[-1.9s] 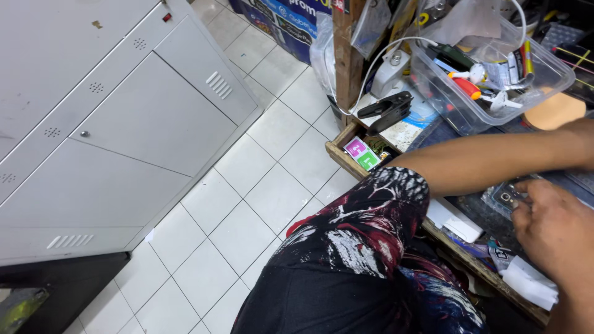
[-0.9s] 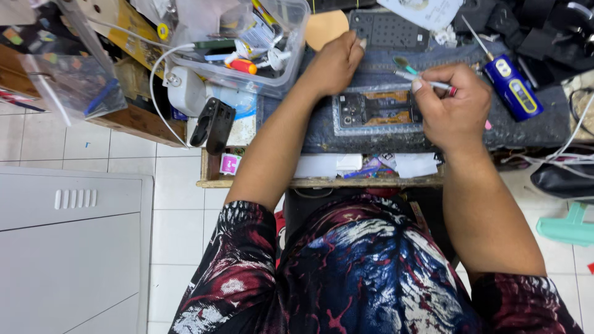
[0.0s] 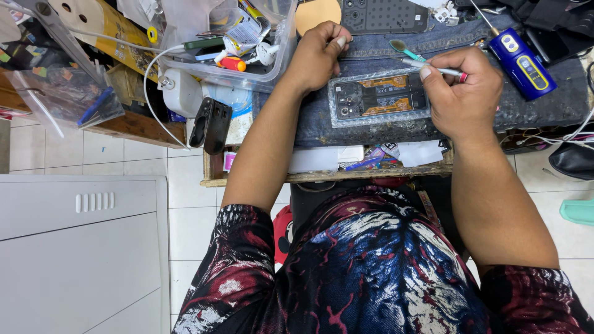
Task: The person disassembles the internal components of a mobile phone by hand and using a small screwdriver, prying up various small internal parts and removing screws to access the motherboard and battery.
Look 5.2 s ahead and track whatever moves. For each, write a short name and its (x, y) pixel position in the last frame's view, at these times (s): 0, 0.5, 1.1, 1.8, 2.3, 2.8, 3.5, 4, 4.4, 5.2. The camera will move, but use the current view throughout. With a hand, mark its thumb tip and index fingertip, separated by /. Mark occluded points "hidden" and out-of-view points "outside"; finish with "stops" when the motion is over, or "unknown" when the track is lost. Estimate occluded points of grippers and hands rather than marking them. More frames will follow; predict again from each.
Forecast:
small silver screwdriver with red band: (436, 70) (430, 71) (410, 77) (356, 111) (349, 113) hidden hidden hidden hidden hidden
left hand: (346, 38)/(348, 42) (357, 51)/(354, 52) (361, 65)/(355, 62) (330, 123)/(345, 118) (329, 124)/(341, 121) (328, 126)/(332, 95) (328, 117)/(333, 88) (377, 30)/(381, 29) (385, 29)/(384, 30) (345, 41)/(345, 48)
right hand: (429, 68)/(436, 71) (420, 66)/(431, 71) (400, 76)/(412, 76) (359, 115)/(361, 106) (350, 114)/(352, 106) (345, 113)/(335, 98) (341, 120)/(331, 97) (346, 120)/(340, 102) (348, 120)/(342, 105) (350, 122)/(348, 113)

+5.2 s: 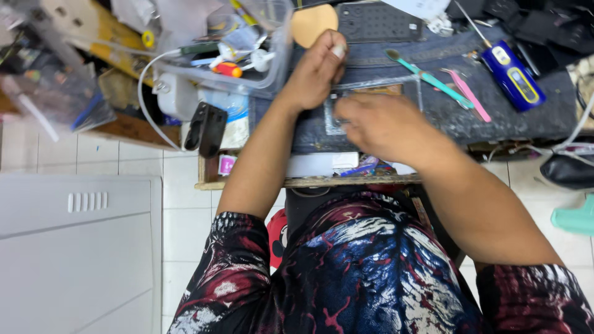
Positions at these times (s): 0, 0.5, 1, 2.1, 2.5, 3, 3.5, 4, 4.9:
small silver screwdriver with red band: hidden (388, 89) (385, 93) (351, 101) (346, 107) hidden hidden hidden hidden
left hand: (343, 47)/(343, 54) (339, 78)/(342, 84) (343, 87)/(342, 90) (326, 121)/(333, 115) (324, 125)/(333, 117) (322, 107)/(329, 97) (372, 25)/(375, 18) (389, 30)/(387, 31) (386, 29)/(389, 30)
right hand: (347, 127)/(345, 118) (382, 87)/(393, 91) (375, 90)/(386, 94) (352, 108)/(349, 98) (346, 113)/(345, 104) (339, 114)/(331, 99) (327, 103)/(332, 83) (339, 101)/(342, 86) (339, 108)/(337, 91)

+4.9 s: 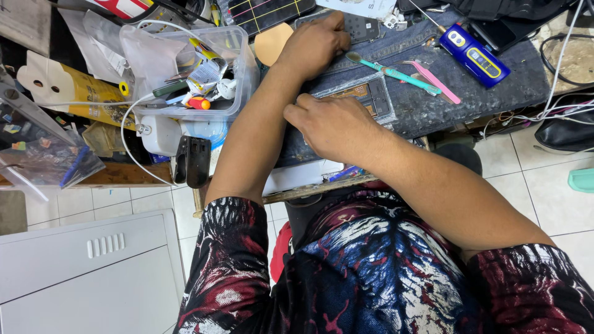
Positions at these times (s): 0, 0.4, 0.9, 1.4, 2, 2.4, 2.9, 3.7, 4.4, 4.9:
small silver screwdriver with red band: hidden hidden hidden (365, 90) (340, 106) (327, 108) (322, 117) (311, 123) hidden hidden
left hand: (341, 47)/(344, 48) (347, 47)/(346, 46) (322, 33)/(315, 33) (299, 91)/(304, 90) (297, 101)/(306, 99) (296, 99)/(304, 97) (304, 130)/(315, 125) (300, 133)/(311, 126) (281, 123)/(291, 105) (323, 50)/(325, 41)
right hand: (303, 130)/(299, 116) (305, 130)/(295, 118) (304, 129)/(297, 117) (352, 93)/(357, 85) (331, 105)/(338, 106) (326, 109)/(332, 110) (318, 123)/(320, 116) (314, 130)/(309, 123) (303, 124)/(292, 105) (302, 132)/(302, 112)

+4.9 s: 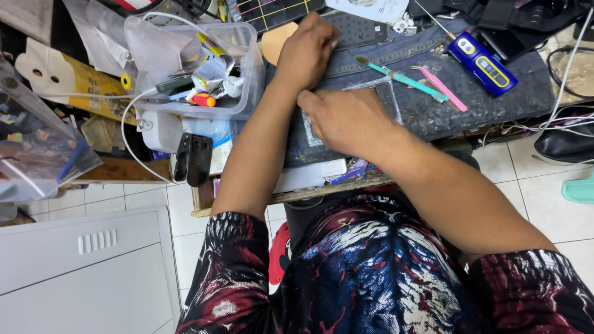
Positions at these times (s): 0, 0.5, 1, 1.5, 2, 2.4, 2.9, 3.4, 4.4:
small silver screwdriver with red band: hidden hidden hidden (354, 91) (371, 70) (371, 76) (360, 88) (360, 92) (333, 99)
left hand: (332, 44)/(334, 35) (351, 37)/(348, 35) (337, 29)/(335, 21) (317, 65)/(319, 69) (320, 69)/(318, 70) (319, 77)/(311, 69) (320, 89)/(310, 79) (323, 96)/(313, 84) (313, 112)/(320, 98)
right hand: (310, 125)/(311, 105) (316, 121)/(311, 109) (315, 120)/(310, 111) (338, 96)/(346, 89) (365, 73)/(372, 75) (364, 80)/(375, 82) (354, 90)/(363, 90) (352, 96)/(361, 94) (333, 105)/(331, 95)

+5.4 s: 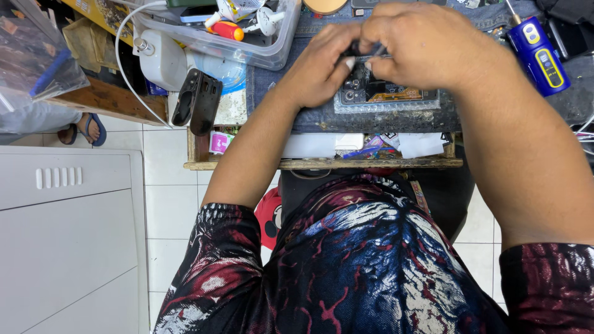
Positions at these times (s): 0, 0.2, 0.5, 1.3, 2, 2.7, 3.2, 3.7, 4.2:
small silver screwdriver with red band: (377, 52) (379, 47) hidden hidden hidden hidden (455, 13) (503, 63) (499, 76)
left hand: (346, 62)/(366, 33) (335, 41)/(355, 7) (351, 21)/outside outside outside outside outside outside outside
right hand: (380, 61)/(372, 46) (376, 55)/(364, 36) (371, 52)/(365, 27) (370, 56)/(369, 45) (369, 61)/(365, 49) (372, 60)/(366, 50) (440, 24)/(445, 1) (488, 66)/(498, 54) (484, 80)/(494, 70)

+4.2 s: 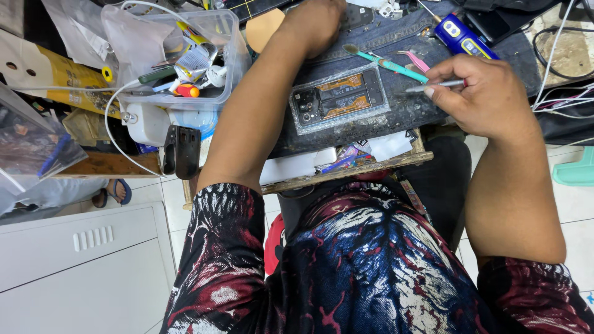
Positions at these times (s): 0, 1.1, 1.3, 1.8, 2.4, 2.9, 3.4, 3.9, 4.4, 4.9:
small silver screwdriver with red band: (440, 85) (439, 93) (442, 81) (370, 88) (360, 93) (359, 95) (354, 98) (349, 83) (343, 88) (329, 90)
left hand: (336, 20)/(336, 16) (338, 25)/(336, 13) (338, 45)/(327, 35) (320, 81)/(306, 66) (317, 93)/(306, 77) (317, 96)/(306, 82) (320, 98)/(310, 85) (303, 85)/(300, 76) (297, 85)/(296, 74) (300, 82)/(297, 72)
right hand: (428, 91)/(435, 80) (430, 97)/(434, 84) (430, 82)/(438, 77) (355, 85)/(369, 84) (348, 92)/(362, 92) (348, 94)/(361, 92) (343, 102)/(348, 96) (336, 90)/(345, 84) (328, 88)/(338, 86) (326, 89)/(336, 92)

